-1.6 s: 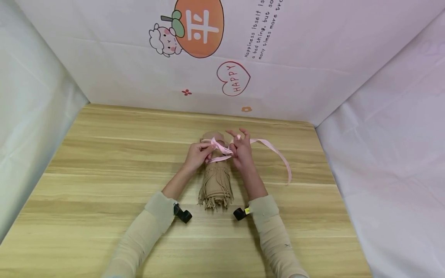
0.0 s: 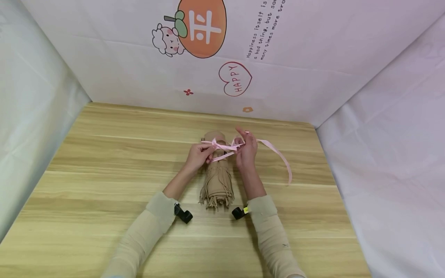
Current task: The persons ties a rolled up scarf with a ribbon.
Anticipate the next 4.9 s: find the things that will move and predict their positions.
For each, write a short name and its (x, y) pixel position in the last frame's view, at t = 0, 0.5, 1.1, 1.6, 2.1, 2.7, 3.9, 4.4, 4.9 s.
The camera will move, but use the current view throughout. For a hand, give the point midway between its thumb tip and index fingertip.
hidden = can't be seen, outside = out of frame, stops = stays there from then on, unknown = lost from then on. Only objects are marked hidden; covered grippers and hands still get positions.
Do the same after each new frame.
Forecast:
left hand: (221, 147) (221, 147) (221, 148) (220, 148) (221, 148) (219, 147) (219, 149) (220, 149) (207, 147)
right hand: (252, 132) (247, 136) (248, 138) (233, 145) (229, 154) (231, 152) (279, 132) (297, 133) (305, 136)

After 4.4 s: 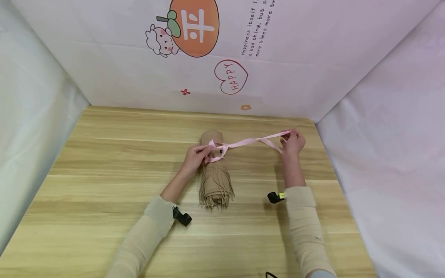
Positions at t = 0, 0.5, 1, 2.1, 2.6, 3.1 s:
pink ribbon: (227, 147) (222, 148) (218, 153) (213, 156) (214, 156) hidden
left hand: (218, 148) (204, 146) (190, 146) unknown
right hand: (295, 129) (303, 132) (316, 140) (319, 153) (323, 159) unknown

